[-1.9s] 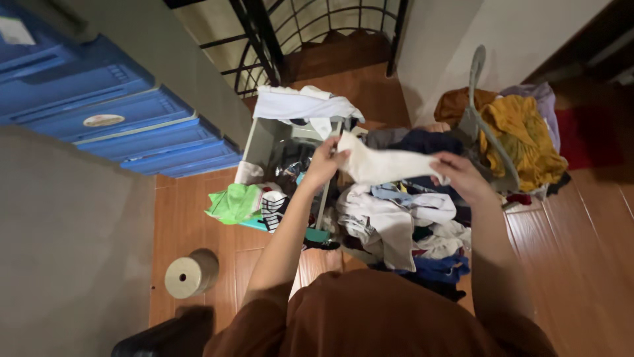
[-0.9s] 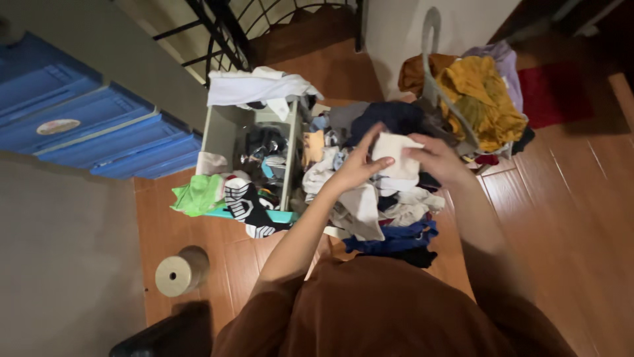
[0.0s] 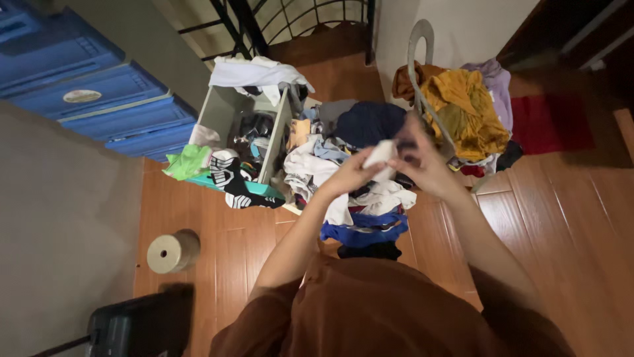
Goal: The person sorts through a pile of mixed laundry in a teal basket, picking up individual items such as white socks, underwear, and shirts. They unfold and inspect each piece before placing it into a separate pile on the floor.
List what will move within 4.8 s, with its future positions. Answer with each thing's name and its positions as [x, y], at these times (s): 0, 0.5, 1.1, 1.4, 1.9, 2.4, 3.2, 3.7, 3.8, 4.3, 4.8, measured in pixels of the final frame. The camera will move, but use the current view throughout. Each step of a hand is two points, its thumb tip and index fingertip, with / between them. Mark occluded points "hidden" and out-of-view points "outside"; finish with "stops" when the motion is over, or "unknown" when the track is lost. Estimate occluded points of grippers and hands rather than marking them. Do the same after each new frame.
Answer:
cream ankle sock: [380, 158] [376, 180] [373, 202] stops
black garment: [371, 251] [371, 251] [371, 251] [371, 251] [371, 251] [381, 255] [478, 152] [383, 184] stops
light blue sock: [331, 152] [331, 152] [331, 152] [331, 152] [331, 152] [331, 152] [331, 152] [331, 152] [331, 152] [336, 129] [302, 107]
crumpled off-white cloth: [388, 197] [409, 193] [399, 194] [389, 192] [400, 182] [400, 182] [400, 182] hidden hidden hidden hidden
left hand: [384, 165]/[386, 154] [363, 210]/[365, 197] [350, 180]/[354, 167] [355, 181]/[359, 166] [351, 185]/[362, 172] [359, 175]/[366, 163] [380, 157]/[381, 149] [331, 158]/[330, 149] [324, 160]/[324, 151] [313, 118]/[313, 114] [264, 86]/[266, 82]
right hand: [391, 162]/[410, 118] [438, 178]/[441, 172] [371, 205]/[369, 192] [396, 192]/[394, 182] [389, 226]/[392, 218] [391, 252]/[396, 247] [454, 178]/[463, 169] [381, 174]/[383, 172] [370, 150]/[373, 149] [342, 110]/[337, 109] [313, 111]/[311, 101]

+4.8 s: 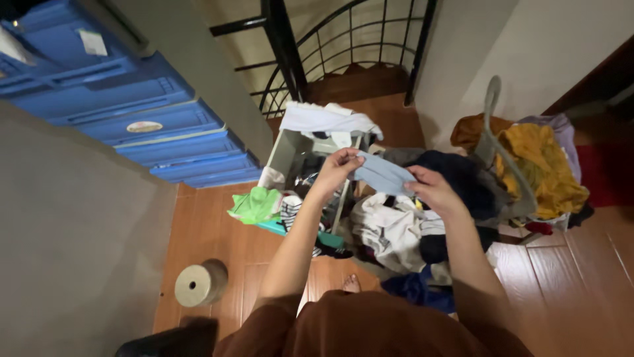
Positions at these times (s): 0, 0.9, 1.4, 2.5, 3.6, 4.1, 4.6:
light blue sock: [382, 175] [354, 164] stops
long off-white sock: [391, 230] [391, 230] [441, 182] [368, 162] [330, 122] stops
orange patterned sock: [372, 188] [372, 188] [372, 188] [372, 188] [373, 192] [426, 185] [444, 184]
white and grey printed sock: hidden hidden hidden [378, 221] [378, 221] [378, 221] [413, 219]
left hand: [361, 160]/[361, 155] [344, 173]/[342, 158] [392, 195]/[393, 179] [345, 134]/[340, 133] [342, 161]/[342, 151] [384, 213]/[381, 200] [426, 233]/[416, 219]
right hand: [405, 185]/[402, 174] [386, 192]/[388, 176] [462, 164]/[451, 155] [411, 206]/[406, 190] [377, 184]/[380, 176] [453, 179]/[457, 183] [472, 174]/[467, 172]

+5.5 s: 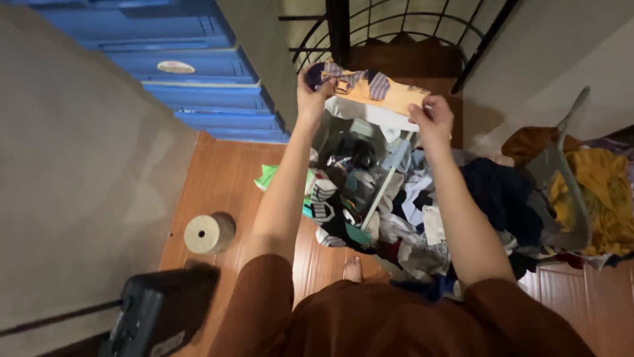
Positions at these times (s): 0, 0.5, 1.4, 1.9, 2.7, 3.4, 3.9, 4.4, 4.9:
long lavender-white sock: [416, 196] [416, 196] [461, 190] [437, 186] [357, 171] [355, 124] [371, 76] [370, 99] [370, 99]
grey sock with purple patch: [519, 245] [519, 245] [519, 245] [519, 245] [519, 245] [519, 245] [519, 245] [426, 190] [451, 204]
left hand: [333, 79]/[315, 65] [363, 123]/[350, 93] [437, 199]/[435, 188] [403, 173]/[397, 171] [322, 147]/[321, 128] [347, 86]/[348, 59] [302, 17]/outside [371, 121]/[370, 101] [431, 206]/[438, 181]
right hand: [412, 109]/[420, 105] [431, 159]/[432, 155] [515, 186]/[507, 186] [521, 228]/[518, 219] [430, 202]/[433, 196] [402, 160]/[410, 132] [438, 112]/[445, 108] [453, 215]/[469, 211] [460, 205]/[464, 185]

